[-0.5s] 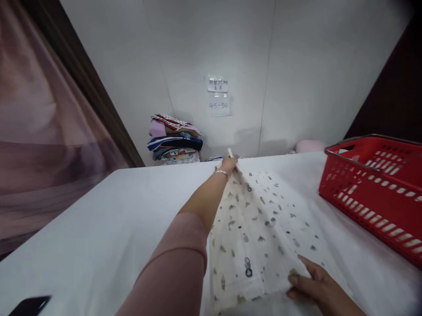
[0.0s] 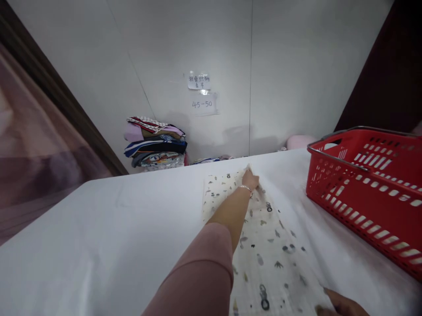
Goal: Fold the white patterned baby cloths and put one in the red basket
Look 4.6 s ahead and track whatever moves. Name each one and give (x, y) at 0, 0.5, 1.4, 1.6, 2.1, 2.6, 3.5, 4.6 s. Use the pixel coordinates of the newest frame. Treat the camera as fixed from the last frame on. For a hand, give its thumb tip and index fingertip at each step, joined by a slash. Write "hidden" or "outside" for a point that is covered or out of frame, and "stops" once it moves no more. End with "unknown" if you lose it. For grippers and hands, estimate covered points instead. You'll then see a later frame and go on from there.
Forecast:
white patterned baby cloth: (264, 241) (250, 240) (251, 238) (254, 241) (250, 240) (250, 237) (246, 249) (189, 292)
left hand: (259, 177)/(252, 170) (222, 202)/(224, 198) outside/(220, 297) outside/(224, 311) outside/(233, 312) outside outside/(195, 309) (100, 305)/(117, 277)

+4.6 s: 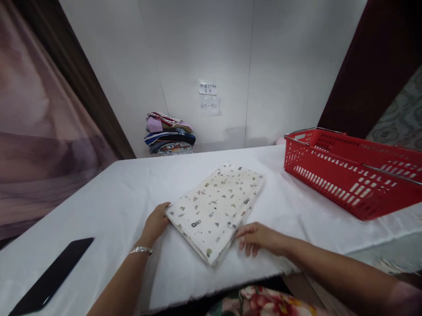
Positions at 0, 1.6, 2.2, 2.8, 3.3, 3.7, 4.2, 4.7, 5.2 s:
white patterned baby cloth: (218, 206) (226, 208) (222, 193) (220, 187) (223, 185) stops
left hand: (166, 214)/(171, 205) (175, 187)/(173, 190) (182, 176)/(179, 171) (196, 192)/(193, 185) (191, 216)/(191, 209) (178, 219)/(185, 212) (180, 220)/(184, 212) (177, 219)/(183, 210) (177, 224)/(182, 216)
right hand: (240, 238)/(237, 238) (241, 173)/(245, 170) (242, 165)/(245, 160) (233, 179)/(231, 175) (227, 204)/(222, 202) (212, 209)/(207, 208) (202, 210)/(198, 210) (201, 210)/(198, 211) (204, 215)/(199, 212)

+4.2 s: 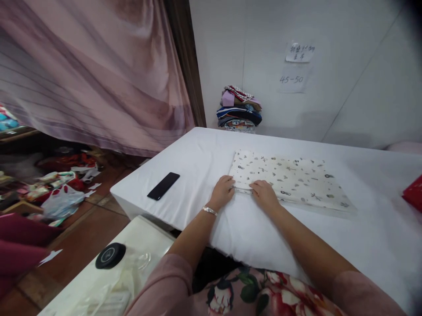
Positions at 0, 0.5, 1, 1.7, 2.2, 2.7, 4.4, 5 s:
white patterned baby cloth: (285, 178) (284, 177) (283, 179) (275, 175) (275, 175) (275, 174) (282, 179) (286, 181)
left hand: (232, 188)/(237, 183) (230, 186)/(236, 181) (229, 190)/(234, 185) (230, 188)/(234, 181) (233, 187)/(234, 181) (232, 187)/(234, 181) (238, 195)/(240, 183) (241, 191)/(251, 184)
right hand: (253, 189)/(248, 187) (252, 189)/(248, 188) (254, 194)/(249, 190) (366, 211)/(362, 207) (339, 195)/(349, 206) (343, 197)/(350, 202) (342, 204)/(346, 205) (349, 210)/(352, 198)

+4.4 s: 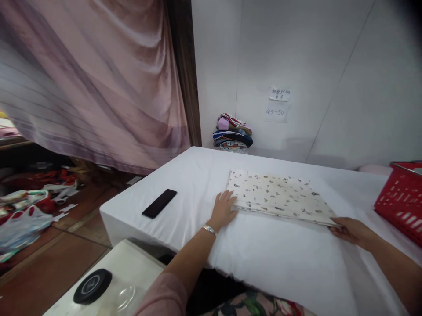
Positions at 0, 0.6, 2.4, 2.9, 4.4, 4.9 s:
white patterned baby cloth: (276, 195) (279, 197) (277, 204) stops
left hand: (236, 211)/(238, 199) (239, 207)/(248, 200) (230, 215)/(239, 206) (251, 190)/(248, 182) (244, 182)/(238, 175) (244, 182)/(238, 175)

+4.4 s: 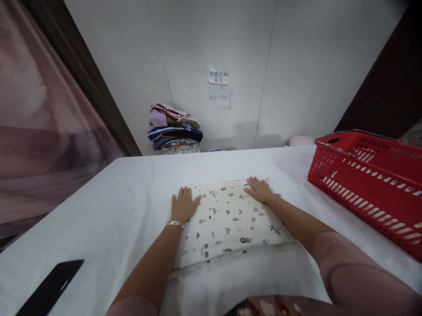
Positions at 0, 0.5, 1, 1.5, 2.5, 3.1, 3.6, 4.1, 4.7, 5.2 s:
white patterned baby cloth: (231, 217) (231, 217) (231, 217) (231, 217) (231, 217) (231, 217) (237, 221) (239, 222) (244, 227) (251, 263)
left hand: (198, 198)/(190, 189) (198, 197)/(190, 189) (224, 196)/(217, 186) (223, 198)/(217, 187) (207, 208)/(199, 198) (178, 278)/(191, 251) (178, 266)/(193, 243) (177, 264)/(188, 245) (160, 257)/(172, 236) (157, 209)/(157, 193)
right hand: (246, 188)/(247, 180) (257, 189)/(259, 181) (228, 196)/(228, 186) (225, 200)/(224, 190) (267, 212)/(265, 201) (294, 244)/(277, 230) (293, 234)/(275, 224) (296, 230)/(279, 221) (315, 213)/(304, 209) (299, 181)/(289, 166)

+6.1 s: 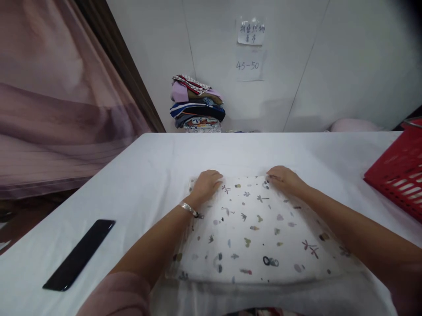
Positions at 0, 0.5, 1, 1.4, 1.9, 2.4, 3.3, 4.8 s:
white patterned baby cloth: (254, 226) (252, 226) (253, 225) (252, 225) (250, 223) (248, 223) (249, 226) (247, 154)
left hand: (219, 182)/(222, 179) (228, 184)/(228, 184) (227, 184)/(227, 184) (227, 180)/(227, 181) (225, 178)/(225, 180) (230, 191)/(226, 178) (219, 184)/(220, 183) (192, 180)/(203, 171)
right hand: (272, 178)/(267, 177) (259, 183)/(257, 182) (259, 181)/(258, 182) (257, 179)/(255, 181) (274, 175)/(273, 175) (263, 190)/(261, 176) (273, 182)/(273, 176) (341, 169)/(324, 165)

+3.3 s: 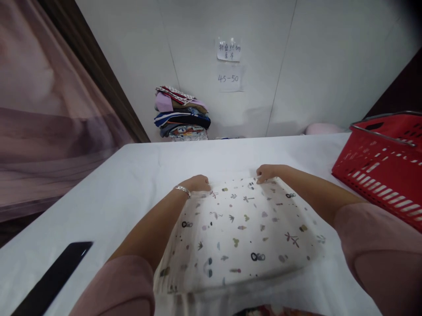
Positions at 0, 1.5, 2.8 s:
white patterned baby cloth: (239, 228) (226, 158) (239, 217)
left hand: (207, 190)/(207, 189) (177, 187)/(188, 177) (162, 272)/(172, 248)
right hand: (258, 183)/(258, 178) (307, 166)/(294, 163) (267, 242)/(255, 221)

